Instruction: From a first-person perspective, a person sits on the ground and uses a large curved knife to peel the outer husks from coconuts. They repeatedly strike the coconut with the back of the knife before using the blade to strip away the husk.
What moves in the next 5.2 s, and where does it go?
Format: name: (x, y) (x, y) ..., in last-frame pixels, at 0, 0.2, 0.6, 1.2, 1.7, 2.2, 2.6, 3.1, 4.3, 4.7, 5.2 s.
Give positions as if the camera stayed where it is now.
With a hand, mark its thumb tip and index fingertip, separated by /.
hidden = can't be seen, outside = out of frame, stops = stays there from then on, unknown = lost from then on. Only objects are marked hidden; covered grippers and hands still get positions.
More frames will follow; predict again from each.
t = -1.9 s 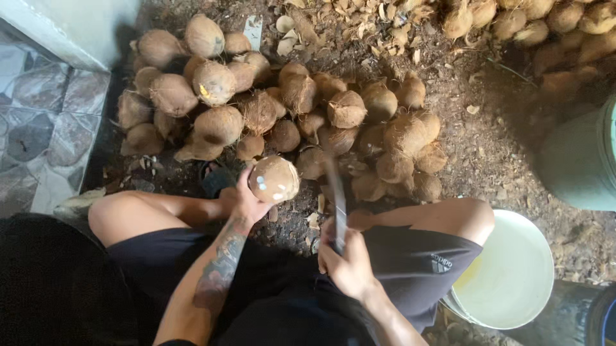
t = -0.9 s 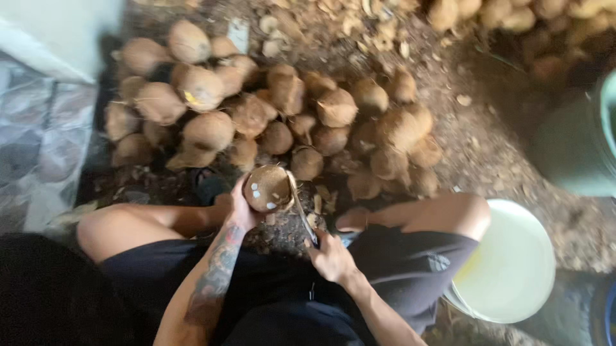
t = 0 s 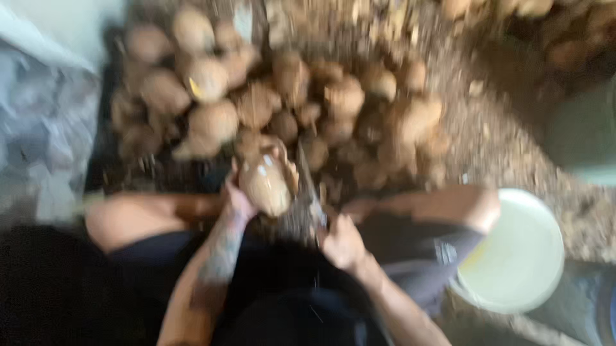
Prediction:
large curved knife: (311, 190) (379, 197) (312, 194) (319, 204) (327, 201) (296, 202) (318, 191) (312, 194) (282, 210) (303, 150) (287, 134)
smooth coconut with white spots: (266, 185) (271, 188) (267, 177) (270, 182) (272, 173) (269, 178) (275, 185) (279, 189) (267, 175) (266, 171) (267, 169)
left hand: (246, 162)/(265, 160) (256, 165)/(266, 170) (233, 161)/(255, 155) (242, 162)/(260, 158) (252, 158)/(262, 155) (251, 168)/(262, 169) (260, 167)/(269, 170) (262, 166)/(273, 170) (248, 162)/(260, 165) (247, 161)/(261, 164) (256, 166)/(262, 166)
right hand: (320, 232)/(320, 233) (332, 240)/(332, 258) (314, 242)/(313, 231) (311, 231)/(315, 229) (324, 229)/(328, 234) (314, 239)/(318, 227) (316, 239)/(320, 226) (314, 233)/(319, 219) (316, 236)/(315, 218) (314, 186)/(320, 172) (307, 154)/(306, 141)

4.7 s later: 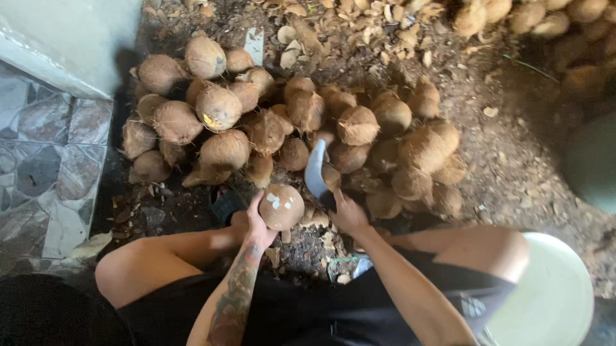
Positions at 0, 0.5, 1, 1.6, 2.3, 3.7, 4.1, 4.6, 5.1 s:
large curved knife: (316, 175) (298, 155) stops
smooth coconut with white spots: (281, 207) (282, 209) (271, 185) (27, 286) (143, 321) (141, 306) (141, 306) (141, 306) hidden
large black tub: (48, 313) (48, 313) (48, 313) (48, 313) (48, 313) outside outside (46, 322) (46, 322)
left hand: (261, 193)/(274, 193) (269, 196)/(275, 195) (248, 170)/(257, 171) outside (122, 310)/(137, 310) outside outside outside (233, 121)/(206, 117)
right hand: (328, 214)/(333, 199) (319, 176)/(319, 163) (302, 153)/(303, 153) (22, 247)/(50, 228) (132, 283)/(139, 272) (133, 256)/(132, 245) (119, 271)/(128, 257) (272, 113)/(274, 122) (332, 184)/(332, 170)

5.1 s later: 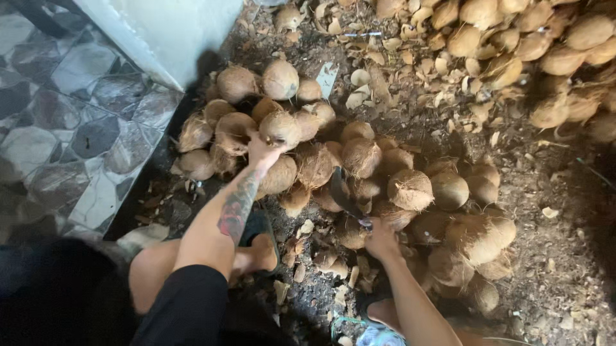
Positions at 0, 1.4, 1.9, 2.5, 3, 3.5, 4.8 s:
large curved knife: (344, 197) (352, 212) (405, 253) outside (390, 285) (393, 272) (346, 310)
hairy coconut with a yellow sprout: (280, 131) (325, 220) (360, 236) (319, 268) (308, 262) (331, 276) (314, 254)
left hand: (292, 147)/(266, 134) (323, 200)/(322, 191) (348, 231)/(342, 207) (283, 233)/(301, 232) (299, 226)/(309, 228) (314, 242)/(324, 247) (296, 237)/(312, 238)
right hand: (366, 235)/(369, 221) (346, 222)/(334, 226) (377, 291)/(375, 292) outside (353, 306)/(356, 296) (352, 302)/(359, 274) outside

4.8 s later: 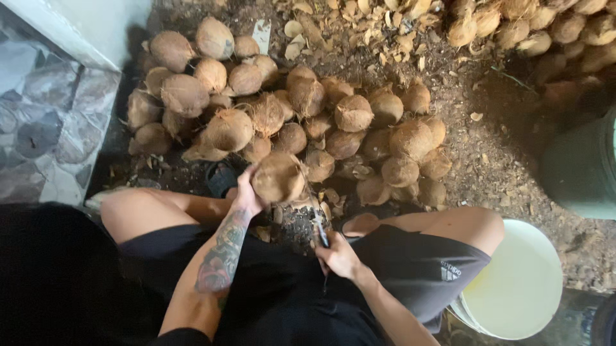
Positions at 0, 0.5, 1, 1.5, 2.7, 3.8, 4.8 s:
large curved knife: (316, 216) (322, 222) (309, 209) (307, 209) (322, 231) (386, 216) (338, 223)
left hand: (259, 167)/(274, 168) (263, 168)/(274, 172) (266, 169)/(274, 173) (264, 172)/(274, 174) (274, 189)/(271, 172) (255, 171)/(274, 170) (255, 163)/(279, 163)
right hand: (315, 250)/(318, 251) (321, 259)/(324, 258) (316, 256)/(321, 261) (318, 254)/(323, 258) (329, 257)/(324, 259) (340, 253)/(339, 257) (331, 245)/(329, 253)

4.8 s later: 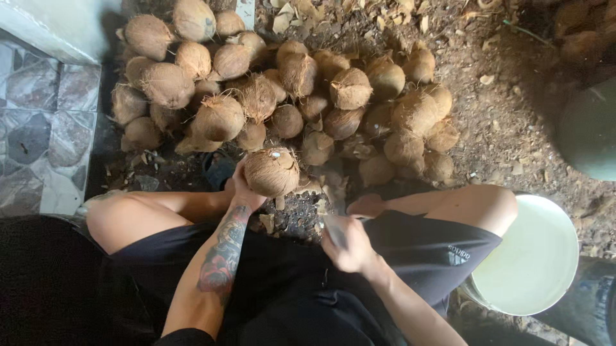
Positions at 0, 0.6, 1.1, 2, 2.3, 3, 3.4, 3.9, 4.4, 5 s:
large curved knife: (335, 211) (398, 234) (409, 207) (347, 173) (431, 215) (389, 273) (329, 190) (326, 212) (327, 206) (323, 208)
left hand: (244, 152)/(272, 148) (244, 158)/(264, 154) (240, 156)/(258, 152) (249, 158)/(265, 154) (238, 151)/(262, 144) (247, 152)/(260, 156) (241, 147)/(266, 146) (254, 159)/(272, 163) (254, 148)/(270, 152) (240, 143)/(258, 141)
right hand: (329, 235)/(327, 243) (329, 241)/(325, 245) (339, 239)/(333, 248) (318, 231)/(321, 244) (348, 259)/(354, 265) (329, 242)/(331, 238) (332, 239)/(337, 248) (328, 252)/(329, 252) (329, 240)/(331, 248) (317, 232)/(324, 253)

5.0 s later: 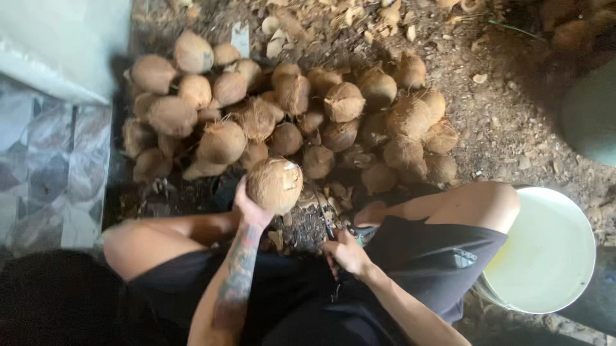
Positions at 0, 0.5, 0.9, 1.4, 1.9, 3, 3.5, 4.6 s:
large curved knife: (325, 219) (302, 214) (414, 292) (301, 219) (318, 205) (326, 219) (310, 217) (329, 280)
hairy coconut with a yellow sprout: (274, 185) (274, 184) (279, 187) (281, 184) (275, 194) (270, 196) (277, 196) (267, 196)
left hand: (241, 162)/(259, 159) (254, 166)/(266, 174) (252, 173)/(271, 174) (257, 167)/(273, 166) (240, 166)/(264, 163) (245, 172)/(269, 169) (257, 179)/(275, 182) (245, 178)/(266, 182)
right hand: (321, 243)/(329, 264) (309, 249)/(317, 255) (328, 256)/(331, 258) (321, 267)/(327, 267) (332, 250)/(340, 255) (332, 257)/(340, 269) (332, 251)/(339, 254) (333, 263)/(337, 263)

